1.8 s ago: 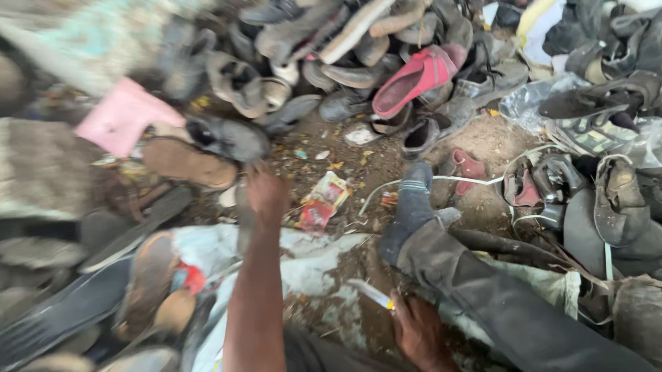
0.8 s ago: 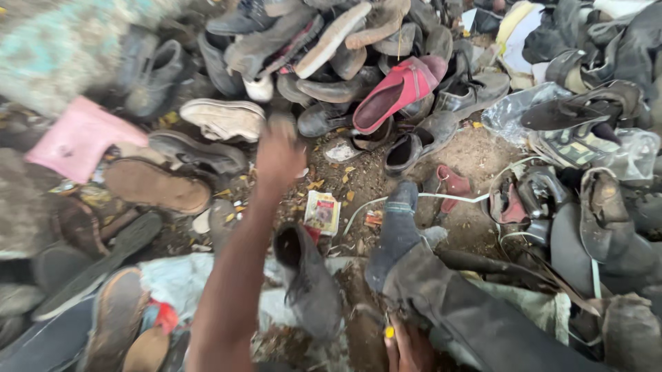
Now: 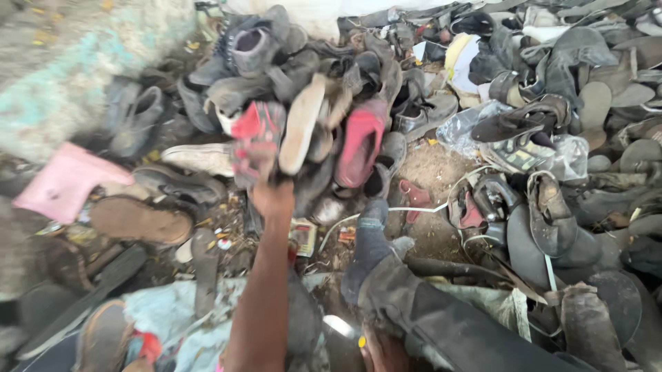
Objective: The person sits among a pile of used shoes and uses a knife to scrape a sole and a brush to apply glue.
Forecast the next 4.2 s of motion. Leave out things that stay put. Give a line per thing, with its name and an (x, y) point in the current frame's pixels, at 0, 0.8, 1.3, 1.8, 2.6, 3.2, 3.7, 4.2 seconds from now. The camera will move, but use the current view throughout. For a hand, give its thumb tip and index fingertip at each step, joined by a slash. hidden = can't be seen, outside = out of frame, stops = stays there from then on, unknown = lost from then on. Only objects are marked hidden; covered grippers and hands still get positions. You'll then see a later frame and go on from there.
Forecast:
knife with yellow handle: (346, 332) (360, 308) (395, 318) (388, 333) (401, 338) (375, 320) (375, 330) (371, 343)
small brown shoe with pink trim: hidden hidden (318, 312) (353, 331) (354, 323) (353, 312) (353, 314) (347, 319)
gray shoe with white sole: (303, 124) (315, 223) (321, 202) stops
red and gray patterned shoe: (257, 143) (236, 232) stops
left hand: (288, 176)/(269, 156) (292, 251)/(278, 232) (336, 341)/(339, 340) (382, 363)/(362, 316) (367, 317)/(357, 312) (363, 318)/(356, 310) (361, 323)/(356, 315) (357, 322)/(356, 317)
right hand: (363, 346)/(366, 323) (376, 322)/(373, 305) (391, 334)/(397, 335) (385, 353)/(398, 347) (409, 363)/(410, 349) (382, 336)/(387, 339) (380, 350)/(382, 349) (379, 366)/(379, 363)

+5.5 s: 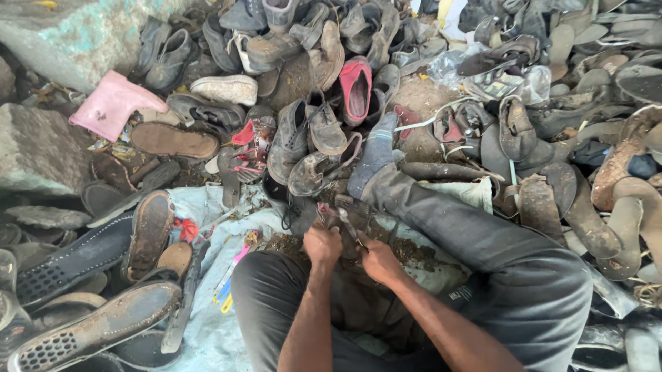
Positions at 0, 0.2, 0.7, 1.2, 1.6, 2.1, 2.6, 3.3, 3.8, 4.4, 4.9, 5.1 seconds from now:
knife with yellow handle: (352, 230) (349, 222) (350, 228) (353, 252) (332, 247) (360, 258) (389, 236) (402, 224) (395, 227) (380, 231) (365, 226) (369, 232)
small brown shoe with pink trim: (342, 218) (342, 217) (345, 218) (343, 219) (347, 223) (347, 223) (350, 206) (346, 207) (353, 206) (349, 210) (348, 217) (348, 218)
left hand: (337, 228)/(327, 228) (337, 229)/(331, 223) (335, 225)/(335, 222) (318, 223)/(313, 223) (309, 222)/(307, 216) (444, 232)/(424, 186) (351, 232)/(336, 199) (394, 225)/(372, 202) (366, 238)/(369, 212) (363, 230)/(351, 219) (357, 233)/(348, 221) (357, 235)/(348, 222)
right hand: (359, 245)/(353, 230) (348, 230)/(340, 222) (354, 243)/(348, 239) (361, 267)/(355, 250) (340, 258)/(337, 241) (382, 288)/(380, 279) (398, 260)/(400, 250) (405, 249)/(404, 240) (400, 251)/(399, 241) (386, 247)/(385, 235) (374, 240)/(371, 229) (377, 244)/(371, 233)

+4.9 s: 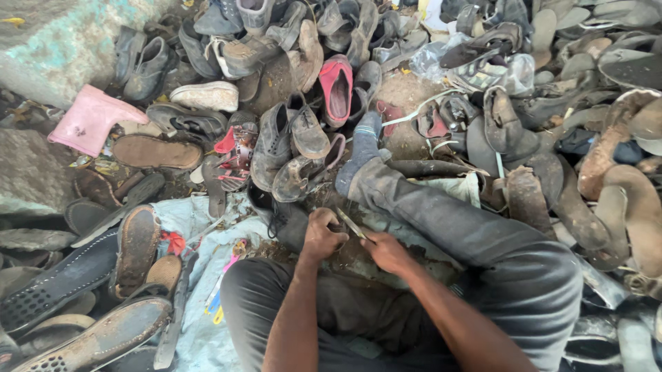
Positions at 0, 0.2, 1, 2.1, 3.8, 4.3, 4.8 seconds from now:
knife with yellow handle: (354, 227) (357, 233) (358, 251) (341, 219) (360, 239) (384, 226) (382, 214)
small brown shoe with pink trim: (335, 220) (335, 221) (333, 220) (331, 218) (336, 220) (337, 210) (287, 241)
left hand: (345, 236)/(335, 224) (346, 237)/(335, 225) (342, 235)/(334, 223) (321, 217)/(309, 216) (281, 219)/(275, 217) (336, 222)/(327, 226) (266, 281)/(263, 260)
right hand: (363, 242)/(360, 231) (366, 245)/(360, 234) (363, 261)/(359, 248) (351, 236)/(347, 215) (371, 265)/(368, 242) (393, 253)/(394, 233) (386, 238)/(389, 219)

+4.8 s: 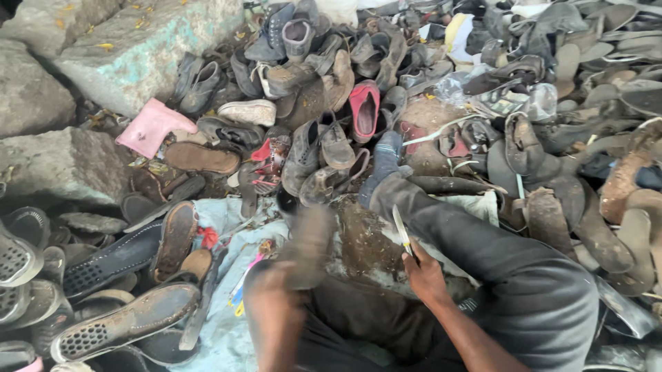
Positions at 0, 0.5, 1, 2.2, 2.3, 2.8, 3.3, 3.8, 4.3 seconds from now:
knife with yellow handle: (402, 231) (384, 249) (396, 226) (354, 231) (358, 235) (358, 237) (369, 261) (359, 249) (351, 257)
black lace-up shoe: (289, 206) (289, 206) (323, 229) (324, 227) (324, 233) (326, 234) (328, 242) (328, 247) (325, 250)
left hand: (287, 283)/(286, 263) (286, 218)/(289, 204) (316, 249)/(307, 241) (353, 250)/(352, 249) (353, 249)/(352, 249) (352, 244)/(349, 247) (348, 239)/(344, 242) stops
right hand: (405, 255)/(409, 237) (392, 267)/(396, 255) (397, 250)/(402, 242) (370, 256)/(370, 242) (370, 260)/(372, 249) (375, 270)/(374, 250) (379, 287)/(380, 269) (363, 256)/(363, 260) (352, 268)/(348, 271)

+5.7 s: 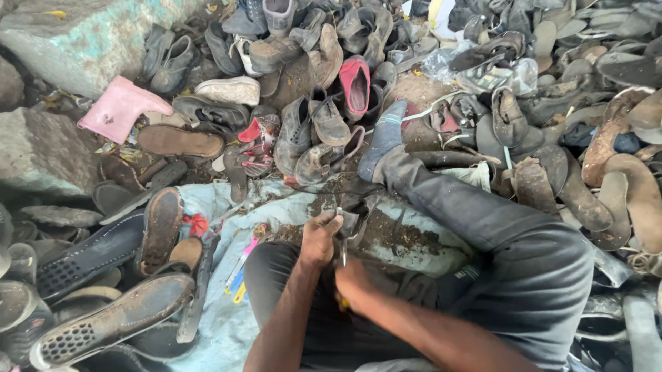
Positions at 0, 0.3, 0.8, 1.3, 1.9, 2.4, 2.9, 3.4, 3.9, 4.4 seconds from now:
knife with yellow handle: (343, 251) (344, 252) (388, 255) (404, 248) (392, 248) (385, 257) (389, 249) (386, 227) (380, 238) (368, 243)
black lace-up shoe: (348, 225) (346, 226) (368, 228) (387, 212) (388, 212) (381, 214) (385, 212) (347, 215) (340, 212) (337, 215)
left hand: (341, 218)/(345, 217) (342, 224)/(344, 221) (364, 243)/(363, 241) (399, 226)/(390, 223) (396, 218)/(394, 217) (382, 206)/(387, 198) (380, 228)/(381, 225) (378, 211)/(369, 213) (367, 205)/(363, 202) (358, 203)/(357, 207)
right hand: (339, 270)/(333, 272) (338, 265)/(338, 272) (385, 266)/(391, 270) (402, 256)/(404, 258) (390, 261)/(390, 257) (376, 262)/(380, 259) (391, 265)/(391, 267) (386, 237)/(389, 237) (379, 243)/(379, 239) (366, 251)/(367, 250)

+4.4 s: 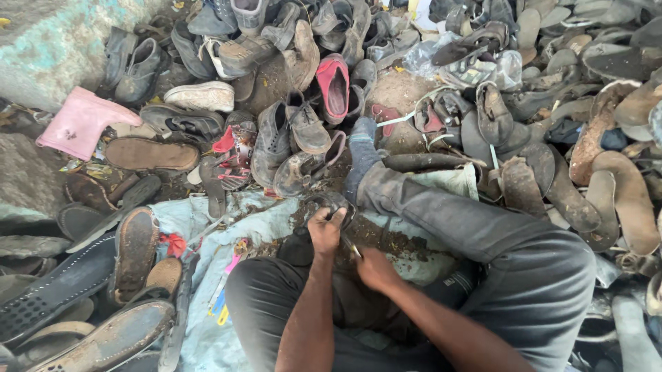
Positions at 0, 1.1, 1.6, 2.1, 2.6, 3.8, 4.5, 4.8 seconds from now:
knife with yellow handle: (355, 249) (356, 230) (358, 248) (351, 265) (367, 235) (374, 264) (351, 255) (360, 229)
black lace-up shoe: (321, 223) (329, 209) (327, 214) (329, 207) (326, 195) (346, 216) (333, 216) (324, 213)
left hand: (342, 209)/(341, 213) (349, 211)/(341, 203) (343, 210)/(336, 206) (349, 227)/(325, 200) (351, 212)/(321, 194) (334, 206)/(331, 203) (312, 216)/(310, 215) (306, 224)/(294, 208)
right hand: (353, 258)/(354, 256) (354, 235)/(355, 233) (355, 256)/(357, 253) (355, 275)/(358, 271) (362, 241)/(366, 240) (369, 278)/(374, 270) (346, 263)/(351, 260) (365, 253)/(370, 236)

